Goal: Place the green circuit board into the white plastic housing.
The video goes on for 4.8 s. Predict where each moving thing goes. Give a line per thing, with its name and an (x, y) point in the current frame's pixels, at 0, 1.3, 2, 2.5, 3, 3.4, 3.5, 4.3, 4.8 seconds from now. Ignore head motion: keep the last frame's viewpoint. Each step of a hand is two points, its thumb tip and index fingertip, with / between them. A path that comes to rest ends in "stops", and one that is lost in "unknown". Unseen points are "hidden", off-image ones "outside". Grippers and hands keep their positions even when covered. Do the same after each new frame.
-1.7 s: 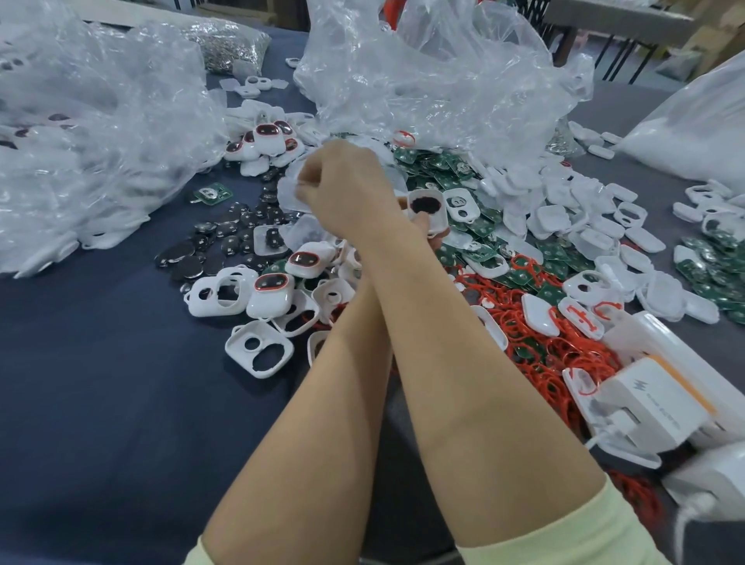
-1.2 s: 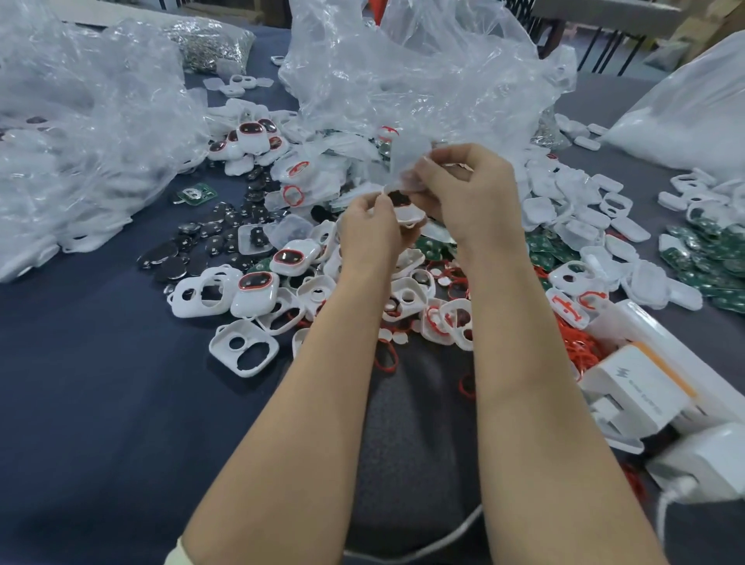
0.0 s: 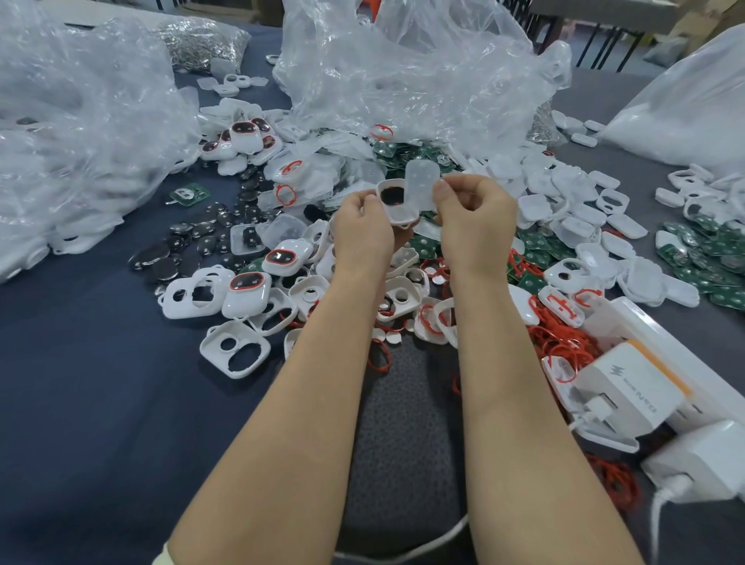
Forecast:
white plastic housing: (396, 202) (394, 204) (395, 203) (379, 199) (381, 201) (377, 201) (377, 201) (391, 206) (405, 212)
translucent plastic insert: (421, 184) (406, 197) (397, 200) (378, 194) (379, 198) (376, 198) (376, 198) (391, 204) (397, 207)
green circuit board: hidden hidden hidden (423, 246) (422, 242) (431, 215) (434, 203) (433, 182) (409, 207)
left hand: (373, 204)/(388, 197) (378, 206)/(388, 195) (382, 194)/(391, 196) (380, 200)/(371, 189) (381, 202)/(380, 189) (382, 196)/(381, 191) (382, 197)/(380, 192) (360, 183)/(388, 195) (369, 183)/(407, 201)
right hand: (440, 181)/(439, 181) (425, 189)/(423, 192) (411, 198)/(419, 197) (462, 185)/(456, 185) (419, 252)/(411, 225) (440, 195)/(430, 206) (445, 191)/(438, 194) (447, 181)/(455, 171) (424, 189)/(410, 184)

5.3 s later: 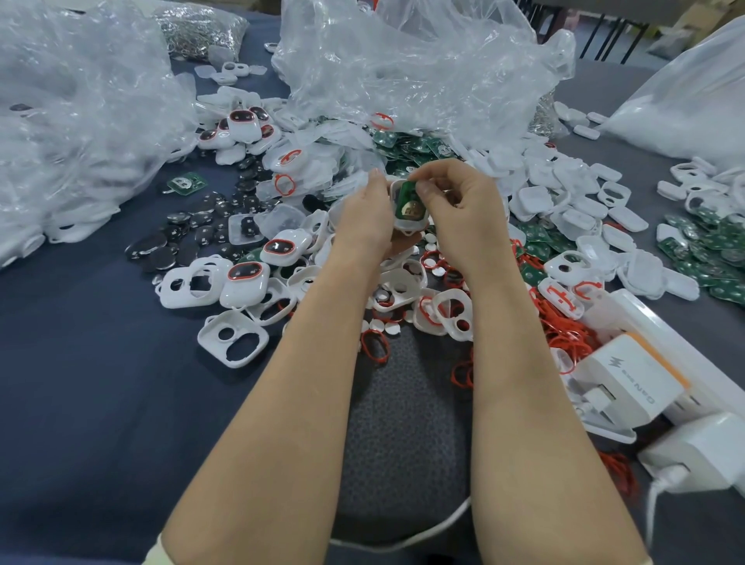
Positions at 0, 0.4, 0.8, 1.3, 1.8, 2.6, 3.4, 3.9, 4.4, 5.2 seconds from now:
white plastic housing: (406, 205) (406, 206) (408, 204) (407, 203) (411, 200) (409, 200) (273, 132) (281, 145) (315, 159) (351, 167)
green circuit board: (409, 202) (407, 205) (408, 201) (406, 197) (409, 196) (407, 198) (272, 130) (279, 142) (313, 157) (349, 165)
translucent plastic insert: hidden hidden hidden hidden hidden hidden (351, 214) (363, 212) (413, 210) (393, 187)
white cover with round marking: (437, 182) (437, 182) (437, 182) (437, 182) (437, 182) (437, 182) (437, 182) (437, 182) (437, 182) (455, 200)
left hand: (371, 171)/(413, 195) (371, 172)/(412, 197) (373, 172)/(411, 193) (408, 204)/(417, 191) (411, 206)/(415, 184) (397, 200)/(407, 189) (279, 133)/(270, 120) (286, 145)/(283, 133) (316, 157)/(314, 148) (350, 167)/(352, 156)
right hand: (422, 184)/(407, 178) (419, 188)/(403, 181) (421, 186)/(405, 173) (421, 186)/(418, 173) (423, 186)/(420, 180) (428, 187)/(417, 177) (406, 188)/(399, 186) (372, 228)/(360, 199) (407, 228)/(420, 189) (400, 202)/(403, 174)

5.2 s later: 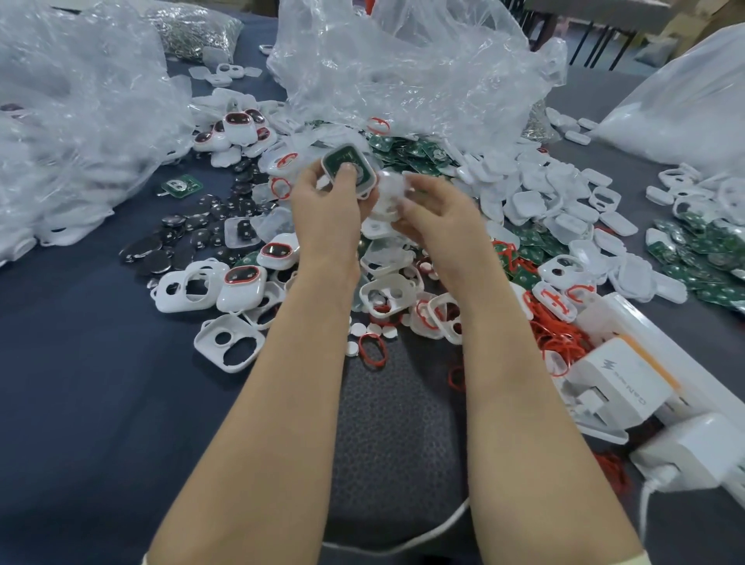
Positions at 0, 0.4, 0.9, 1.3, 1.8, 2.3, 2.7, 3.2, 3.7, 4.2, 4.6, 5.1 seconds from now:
white plastic housing: (349, 170) (341, 159) (348, 156) (366, 169) (381, 192) stops
green circuit board: (348, 168) (340, 156) (347, 154) (365, 166) (380, 189) stops
white back cover: hidden hidden hidden hidden hidden (420, 174) (428, 174) (441, 175) (431, 180) (430, 185) (441, 169) (400, 173)
left hand: (349, 169)/(351, 159) (339, 161)/(336, 150) (348, 155)/(344, 143) (364, 169)/(365, 158) (379, 190)/(381, 180) (370, 191)/(375, 180) (380, 191)/(379, 180) (367, 180)/(378, 178) (385, 186)/(377, 175) (384, 185)/(378, 170) (383, 183)/(377, 170) (361, 182)/(375, 175)
right hand: (398, 205)/(401, 177) (468, 216)/(469, 195) (480, 214)/(478, 193) (462, 216)/(461, 213) (466, 205)/(477, 191) (429, 183)/(437, 161) (429, 185)/(442, 155) (445, 182)/(454, 164) (437, 182)/(440, 171) (432, 193)/(424, 175) (437, 179)/(449, 171) (411, 171)/(414, 162)

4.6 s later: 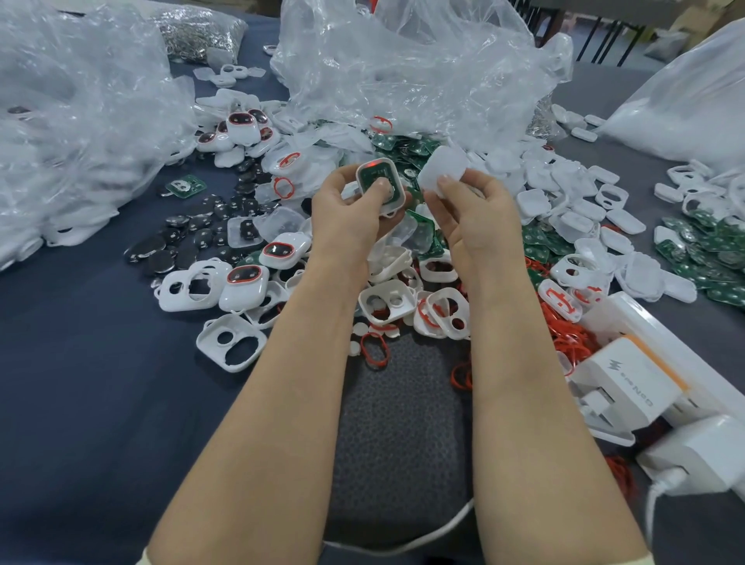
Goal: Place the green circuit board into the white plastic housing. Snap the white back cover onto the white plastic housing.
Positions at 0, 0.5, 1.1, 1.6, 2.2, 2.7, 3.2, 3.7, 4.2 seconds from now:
white plastic housing: (381, 186) (380, 188) (370, 185) stops
white back cover: (442, 170) (401, 174) (378, 180) (377, 175) (373, 178) (367, 181) (374, 181) (375, 180) (380, 177)
left hand: (385, 185)/(379, 171) (363, 184)/(376, 176) (354, 182)/(365, 173) (359, 165)/(381, 171) (355, 173)/(378, 175) (353, 179)/(366, 166) (365, 171)/(382, 169) stops
right hand: (439, 180)/(451, 172) (412, 172)/(415, 163) (371, 192)/(388, 168) (369, 186)/(378, 160) (369, 192)/(373, 171) (365, 184)/(363, 177) (368, 193)/(383, 163) (371, 199)/(384, 166) (365, 193)/(388, 162)

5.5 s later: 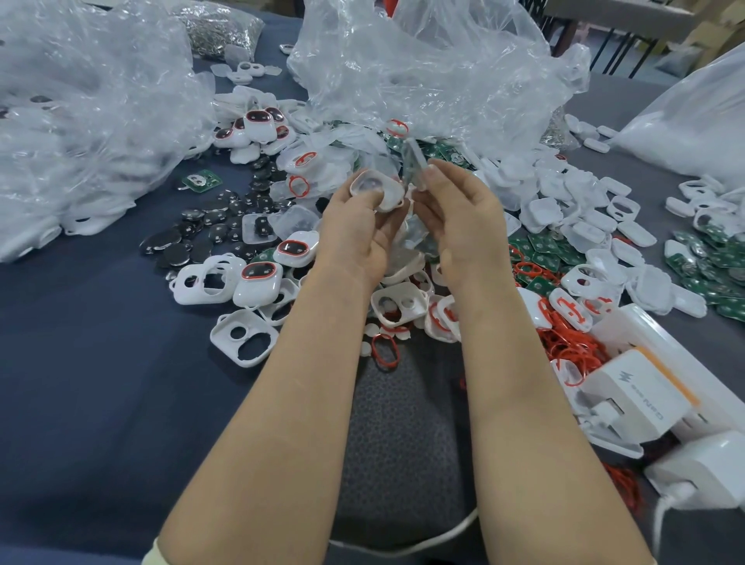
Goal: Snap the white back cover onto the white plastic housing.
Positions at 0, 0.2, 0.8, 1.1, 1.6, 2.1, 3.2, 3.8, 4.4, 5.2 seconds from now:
white plastic housing: (376, 190) (371, 190) (376, 191) (380, 191) (388, 196) (411, 204) (415, 212) (415, 214) (418, 208) (387, 196)
translucent plastic insert: (374, 188) (370, 187) (374, 188) (377, 189) (385, 193) (411, 203) hidden hidden hidden hidden
green circuit board: (409, 164) (418, 169) (417, 179) (416, 185) (416, 193) (444, 184) (416, 208) (416, 209) (416, 199) (386, 193)
white back cover: (416, 162) (424, 166) (397, 181) (401, 179) (432, 208) (461, 234) hidden hidden hidden (458, 240)
left hand: (380, 196)/(373, 173) (377, 200)/(372, 175) (399, 192)/(385, 181) (403, 199)/(391, 180) (406, 205)/(399, 182) (408, 191)/(420, 189) (404, 192)/(426, 199) (407, 193)/(424, 200) (421, 206)/(431, 190) (388, 195)/(394, 180)
right hand: (422, 172)/(424, 165) (432, 176)/(434, 171) (410, 180)/(413, 183) (405, 172)/(410, 182) (443, 170)/(438, 168) (459, 178)/(455, 163) (424, 191)/(412, 180) (424, 193)/(411, 180) (426, 194)/(425, 184) (444, 246)/(455, 227)

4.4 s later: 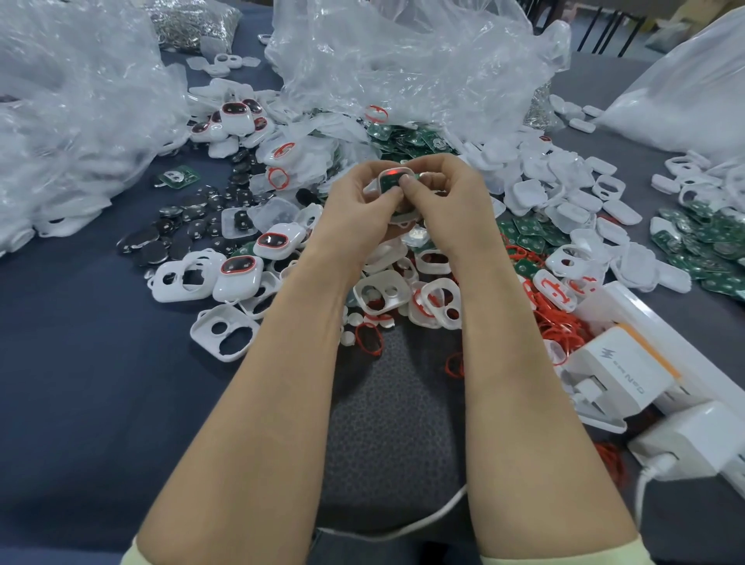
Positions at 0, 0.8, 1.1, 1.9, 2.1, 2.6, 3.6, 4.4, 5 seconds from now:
white plastic housing: (397, 193) (365, 182) (373, 183) (372, 178) (369, 179) (357, 181) (374, 184) (364, 178) (359, 173)
green circuit board: (395, 184) (364, 180) (372, 181) (371, 175) (367, 177) (356, 179) (373, 181) (357, 178) hidden
white back cover: hidden (440, 225) (441, 233) (435, 196) (422, 219) (421, 219) (404, 173) (370, 163) (363, 164)
left hand: (399, 191)/(409, 175) (367, 182)/(371, 166) (353, 165)/(365, 166) (376, 179)/(375, 157) (373, 181)/(370, 160) (357, 182)/(355, 164) (372, 180)/(378, 168) (333, 152)/(367, 158) (341, 154)/(357, 155)
right hand: (404, 179)/(402, 169) (425, 231)/(438, 212) (450, 193)/(457, 176) (451, 178)/(436, 157) (431, 200)/(424, 186) (405, 223)/(439, 208) (403, 177)/(410, 164) (370, 177)/(381, 161) (358, 181)/(363, 170)

